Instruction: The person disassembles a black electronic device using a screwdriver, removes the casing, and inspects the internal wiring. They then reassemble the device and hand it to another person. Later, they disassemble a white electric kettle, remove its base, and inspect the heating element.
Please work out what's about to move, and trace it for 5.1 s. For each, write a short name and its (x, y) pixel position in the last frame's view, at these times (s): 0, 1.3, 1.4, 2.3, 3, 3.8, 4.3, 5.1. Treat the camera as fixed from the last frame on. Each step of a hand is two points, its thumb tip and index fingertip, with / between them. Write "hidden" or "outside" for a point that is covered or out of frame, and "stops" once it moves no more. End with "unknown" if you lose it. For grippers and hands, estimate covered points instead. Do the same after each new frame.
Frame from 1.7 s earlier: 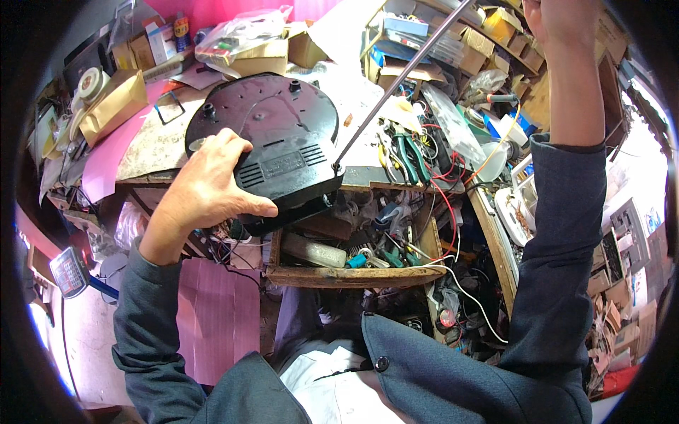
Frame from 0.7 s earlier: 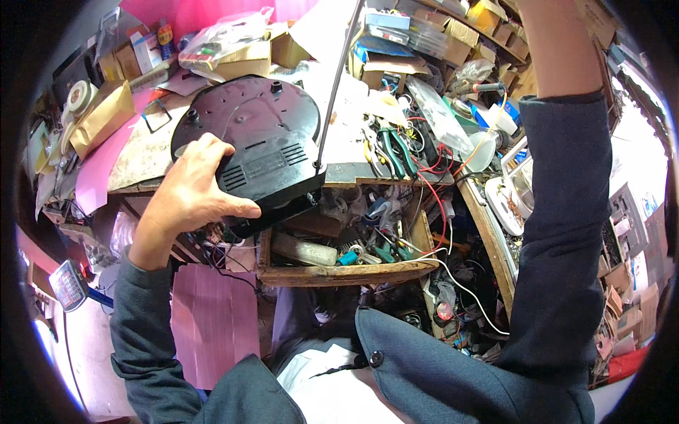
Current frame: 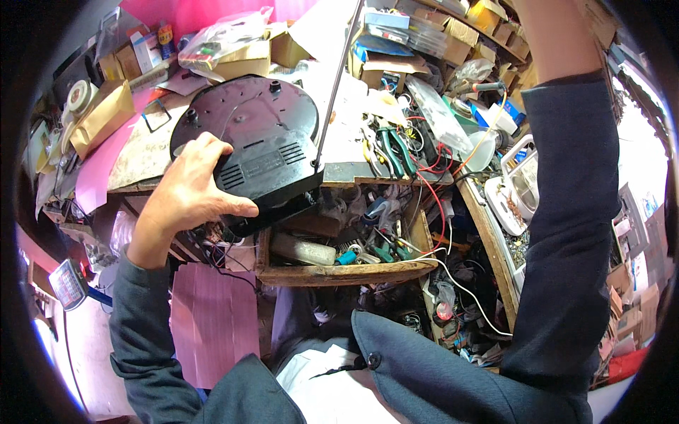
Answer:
long screwdriver with black handle: (339, 66) (361, 60) (359, 59) (349, 59) (358, 57) (358, 56) (361, 58) (333, 64)

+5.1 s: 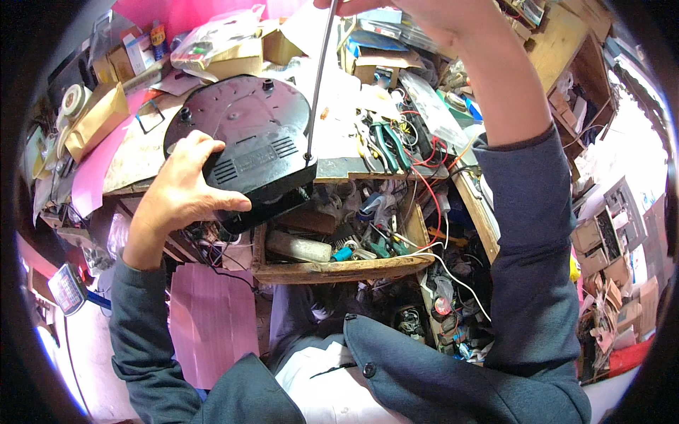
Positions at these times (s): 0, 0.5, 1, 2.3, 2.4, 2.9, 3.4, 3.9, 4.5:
black round electric appliance: (243, 147) (241, 148) (244, 146) (237, 147) (236, 147) (200, 163) stops
long screwdriver with black handle: (323, 58) (327, 55) (336, 51) (352, 119) (352, 117) (345, 104) (305, 113) outside outside
left hand: (242, 206)/(220, 148) (242, 203)/(219, 146) (243, 203)/(221, 146) (209, 160)/(212, 136) (209, 160)/(213, 135) (238, 143)/(230, 106) (230, 149)/(219, 140) (200, 186)/(188, 183) (192, 185)/(196, 184)
right hand: outside outside outside (345, 119)/(341, 106) (346, 119)/(342, 105) (291, 103)/(316, 80) (250, 75)/(269, 84) outside outside

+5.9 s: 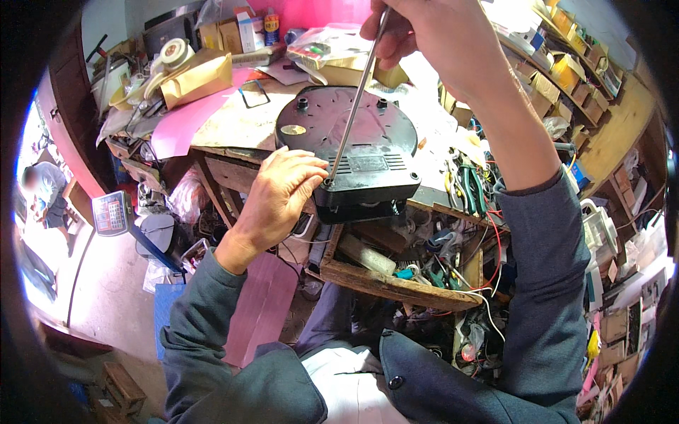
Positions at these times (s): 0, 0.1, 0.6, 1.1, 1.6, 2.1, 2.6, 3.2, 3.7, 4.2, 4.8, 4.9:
long screwdriver with black handle: (369, 64) (366, 62) (348, 66) (343, 68) (344, 69) (349, 72) (357, 73) (364, 70) (365, 71) (365, 74) (374, 75) (373, 76)
left hand: (320, 180)/(322, 174) (318, 181)/(320, 175) (317, 201)/(316, 180) (316, 202)/(317, 181) (320, 200)/(319, 178) (320, 197)/(319, 179) (317, 198)/(320, 179) (324, 198)/(323, 178) stops
right hand: outside/(374, 11) outside/(369, 12) outside/(346, 18) outside/(329, 7) outside/(331, 3) outside/(329, 0) outside outside outside/(375, 6) outside/(379, 4) outside/(391, 1) outside/(391, 3)

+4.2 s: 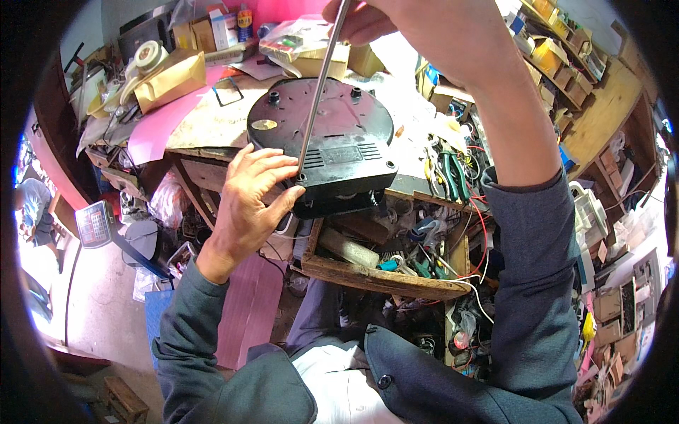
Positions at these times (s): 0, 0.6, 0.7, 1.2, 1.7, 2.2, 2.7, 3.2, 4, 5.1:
long screwdriver with black handle: (328, 58) (339, 59) (337, 60) (332, 60) (322, 62) (323, 60) (302, 60) (311, 55) (294, 58) (436, 67)
right hand: outside outside outside outside outside outside outside outside/(281, 8) (273, 33)/(275, 33) (435, 28)/(438, 38)

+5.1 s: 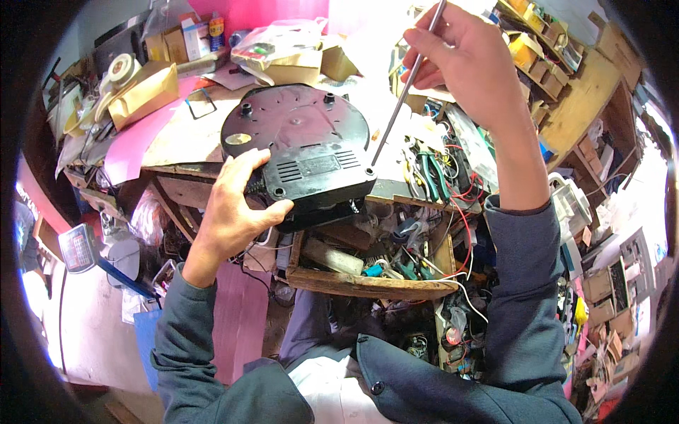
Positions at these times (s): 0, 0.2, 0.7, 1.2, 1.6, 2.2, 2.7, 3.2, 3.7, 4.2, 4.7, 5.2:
black round electric appliance: (301, 152) (302, 152) (301, 152) (303, 153) (304, 153) (301, 147) (305, 145) (278, 161) (161, 230) (76, 254) (53, 241) (104, 279)
long screwdriver with black handle: (414, 72) (413, 77) (427, 79) (443, 85) (413, 78) (409, 182) (399, 175) (387, 168) (375, 161) stops
left hand: (278, 206)/(265, 155) (279, 205)/(265, 155) (282, 206)/(263, 157) (283, 206)/(265, 157) (286, 202)/(267, 151) (218, 149)/(224, 150) (250, 127)/(265, 134) (219, 173)/(233, 165) (109, 301)/(115, 271) unknown
right hand: (412, 32)/(416, 41) (409, 45)/(414, 54) (425, 53)/(423, 58) (441, 64)/(435, 63) (409, 59)/(404, 61) (389, 157)/(392, 143) (394, 154)/(380, 160) (391, 164)/(364, 163) (281, 255)/(264, 238) (244, 405)/(206, 389) (251, 303)/(259, 304) (200, 297)/(189, 306)

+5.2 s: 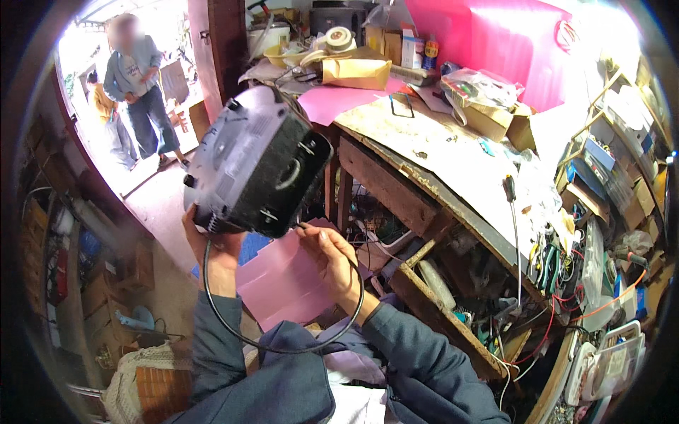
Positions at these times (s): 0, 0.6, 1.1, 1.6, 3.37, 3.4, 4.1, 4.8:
black round electric appliance: (257, 164) (270, 165) (224, 153) (186, 152) (157, 161) (159, 155) (138, 142) (138, 142)
left hand: (190, 205)/(211, 189) (199, 195)/(217, 179) (162, 181)/(176, 172) (139, 183)/(151, 174) (123, 159)/(132, 158) (118, 160)/(126, 160) (119, 210)/(126, 216) (196, 206)/(197, 223)
right hand: (323, 233)/(308, 232) (347, 267)/(343, 258) (384, 272)/(388, 260) (384, 269)/(390, 260) (383, 279)/(390, 269) (383, 279)/(390, 269) (385, 279)/(390, 270) (379, 279)/(384, 271)

